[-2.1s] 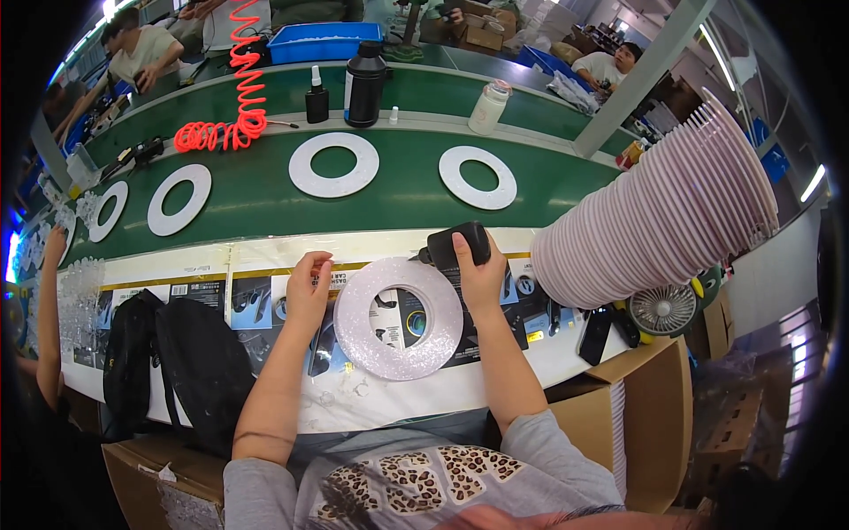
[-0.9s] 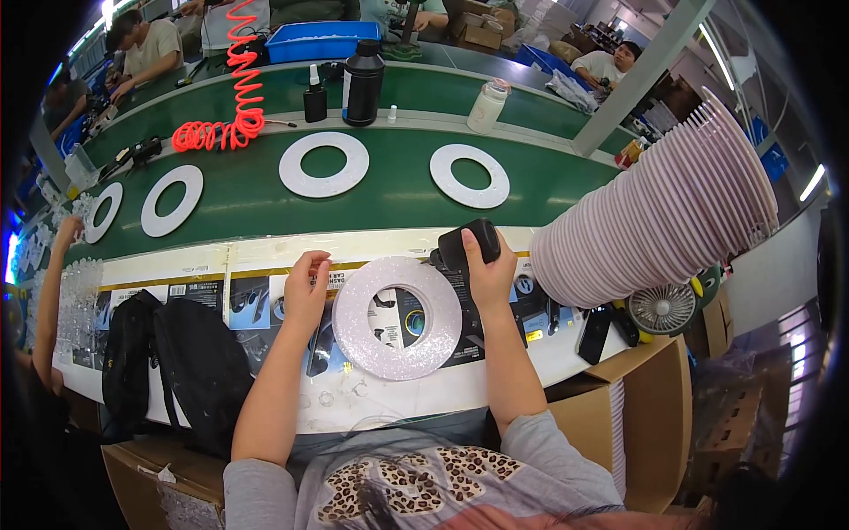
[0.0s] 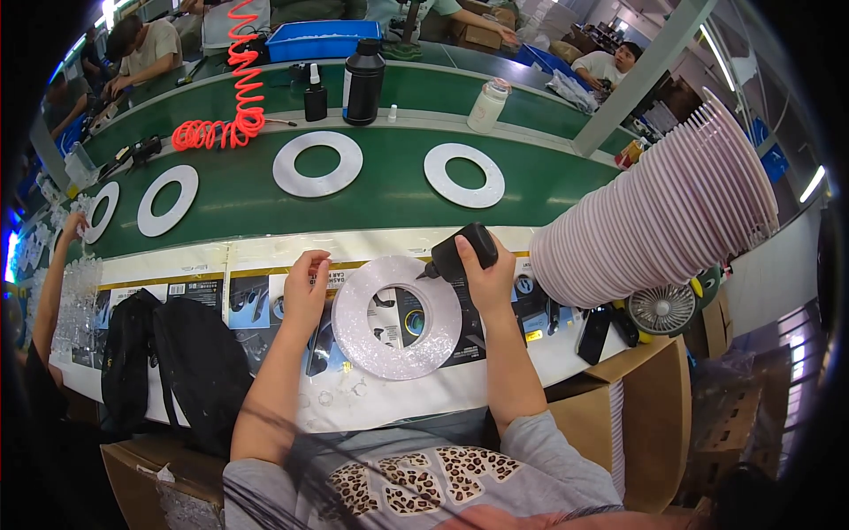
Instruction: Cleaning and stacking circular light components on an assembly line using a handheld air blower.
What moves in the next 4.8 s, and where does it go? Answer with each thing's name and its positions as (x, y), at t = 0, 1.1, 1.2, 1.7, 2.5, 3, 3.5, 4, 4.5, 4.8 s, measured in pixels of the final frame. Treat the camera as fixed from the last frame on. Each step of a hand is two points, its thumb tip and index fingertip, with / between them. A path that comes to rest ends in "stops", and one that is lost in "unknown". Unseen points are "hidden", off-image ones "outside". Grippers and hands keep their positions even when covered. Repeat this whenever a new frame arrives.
black squeeze bottle with nozzle: (460, 253) (480, 257) (479, 258) (478, 257) (496, 255) (492, 254) (503, 269) (523, 287) stops
right hand: (461, 239)/(465, 244) (478, 240)/(481, 242) (476, 240)/(479, 244) (474, 240)/(476, 245) (495, 236)/(498, 242) (489, 237)/(494, 239) (501, 257)/(507, 255) (509, 277)/(517, 274) stops

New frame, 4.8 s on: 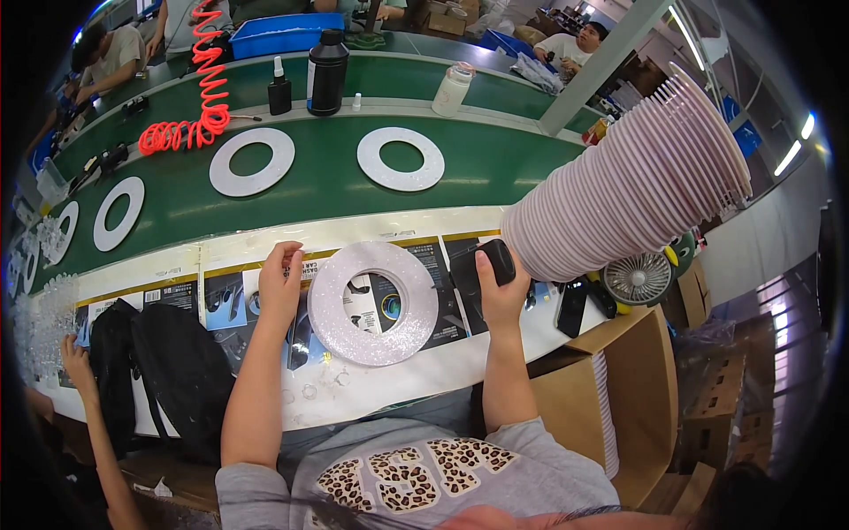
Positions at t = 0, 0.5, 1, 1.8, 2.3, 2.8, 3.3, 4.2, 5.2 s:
black squeeze bottle with nozzle: (494, 262) (465, 273) (460, 271) (471, 294) (462, 302) (461, 301) (465, 302) (440, 322) (460, 315)
right hand: (479, 252)/(484, 251) (460, 260)/(469, 258) (459, 257)/(462, 254) (474, 280)/(474, 265) (460, 289)/(460, 276) (459, 288)/(460, 273) (464, 289)/(465, 273) (426, 319)/(435, 296) (455, 308)/(477, 286)

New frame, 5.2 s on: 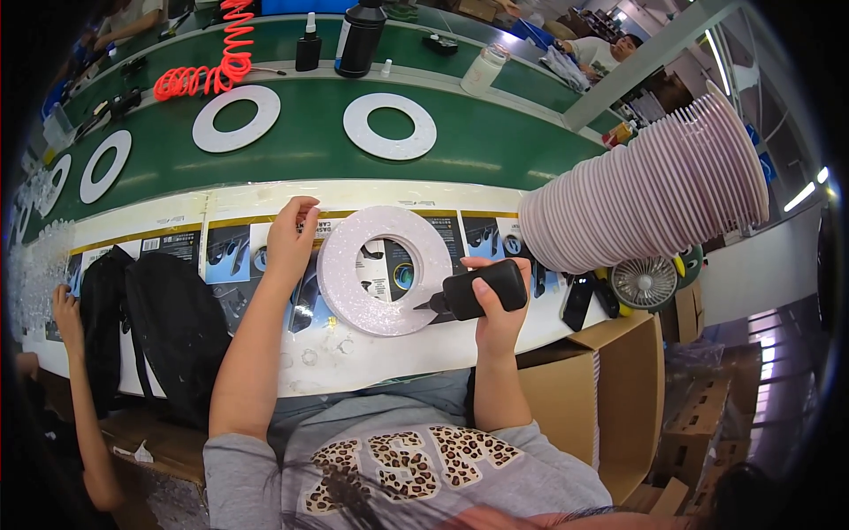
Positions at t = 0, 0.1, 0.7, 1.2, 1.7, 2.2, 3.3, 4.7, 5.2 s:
black squeeze bottle with nozzle: (478, 291) (479, 292) (501, 289) (490, 289) (488, 290) (488, 296) (465, 309) (496, 282) (510, 273)
right hand: (474, 284)/(497, 264) (484, 282)/(500, 265) (501, 294)/(514, 265) (489, 291)/(501, 267) (487, 291)/(499, 269) (489, 303)/(501, 274) (457, 316)/(472, 287) (501, 278)/(511, 259) (541, 261)/(529, 249)

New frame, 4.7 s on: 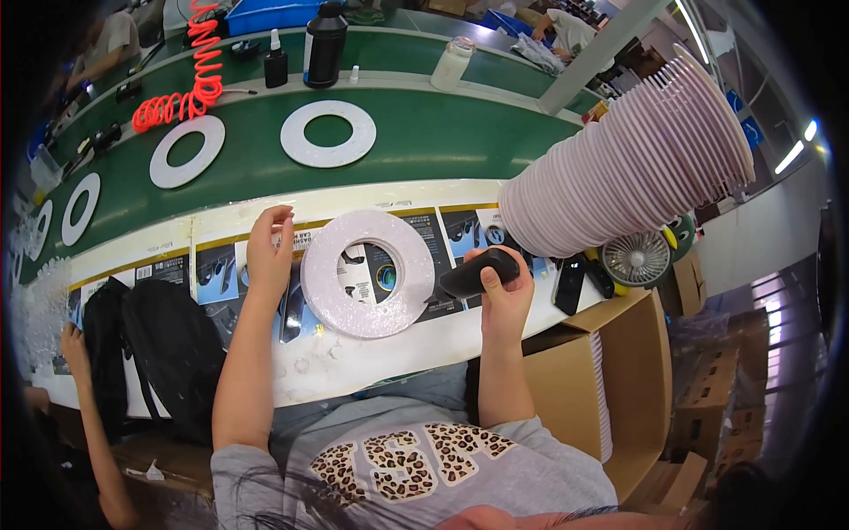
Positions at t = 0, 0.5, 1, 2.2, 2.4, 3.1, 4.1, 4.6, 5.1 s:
black squeeze bottle with nozzle: (478, 273) (495, 263) (520, 268) (410, 192) (408, 192) (411, 190) (400, 176) (367, 179) (367, 178)
white glittery flat ring: (367, 273) (373, 271) (472, 138) (451, 140) stops
left hand: (291, 222)/(291, 212) (353, 339)/(368, 295) (438, 176)/(463, 141) (301, 219)/(302, 212) stops
right hand: (481, 269)/(491, 249) (525, 249)/(512, 237) (552, 260)/(539, 247) (441, 144)/(420, 166) (438, 145)/(418, 168) (438, 142)/(420, 165) (426, 129)/(408, 151) (390, 128)/(370, 153) (391, 128)/(370, 154)

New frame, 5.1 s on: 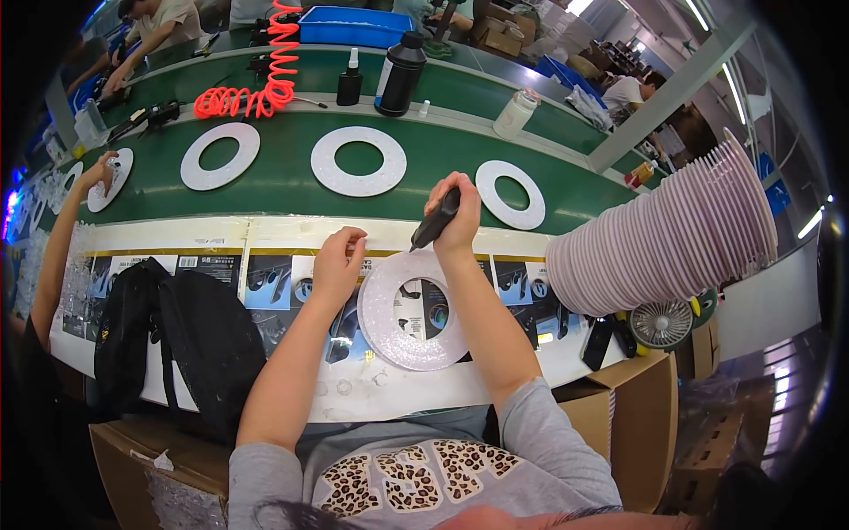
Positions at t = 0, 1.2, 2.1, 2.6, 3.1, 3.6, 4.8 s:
black squeeze bottle with nozzle: (436, 219) (435, 243) (420, 258) (416, 272) (416, 269) (389, 262) (393, 247)
right hand: (466, 175)/(442, 196) (464, 194)/(443, 220) (445, 206)/(423, 235) (438, 221)/(419, 253) (437, 217)/(417, 249) (409, 209)/(392, 239) (415, 196)/(398, 226)

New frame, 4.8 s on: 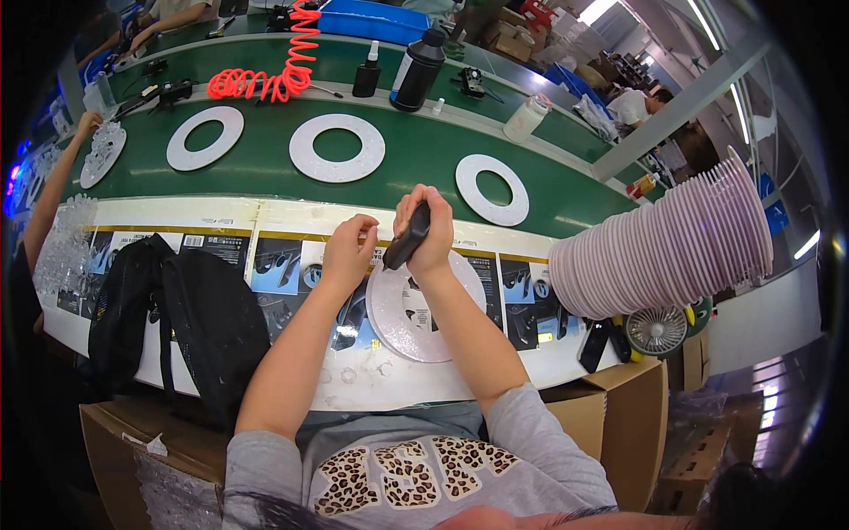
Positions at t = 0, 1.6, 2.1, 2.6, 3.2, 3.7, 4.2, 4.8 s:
black squeeze bottle with nozzle: (407, 237) (439, 294) (453, 310) (452, 310) (456, 310) (437, 324) (434, 323) (420, 309)
right hand: (433, 188)/(413, 217) (468, 245)/(444, 276) (485, 263)/(462, 292) (482, 263)/(460, 296) (489, 262)/(464, 291) (464, 276)/(441, 309) (460, 274)/(437, 307) (445, 256)/(424, 290)

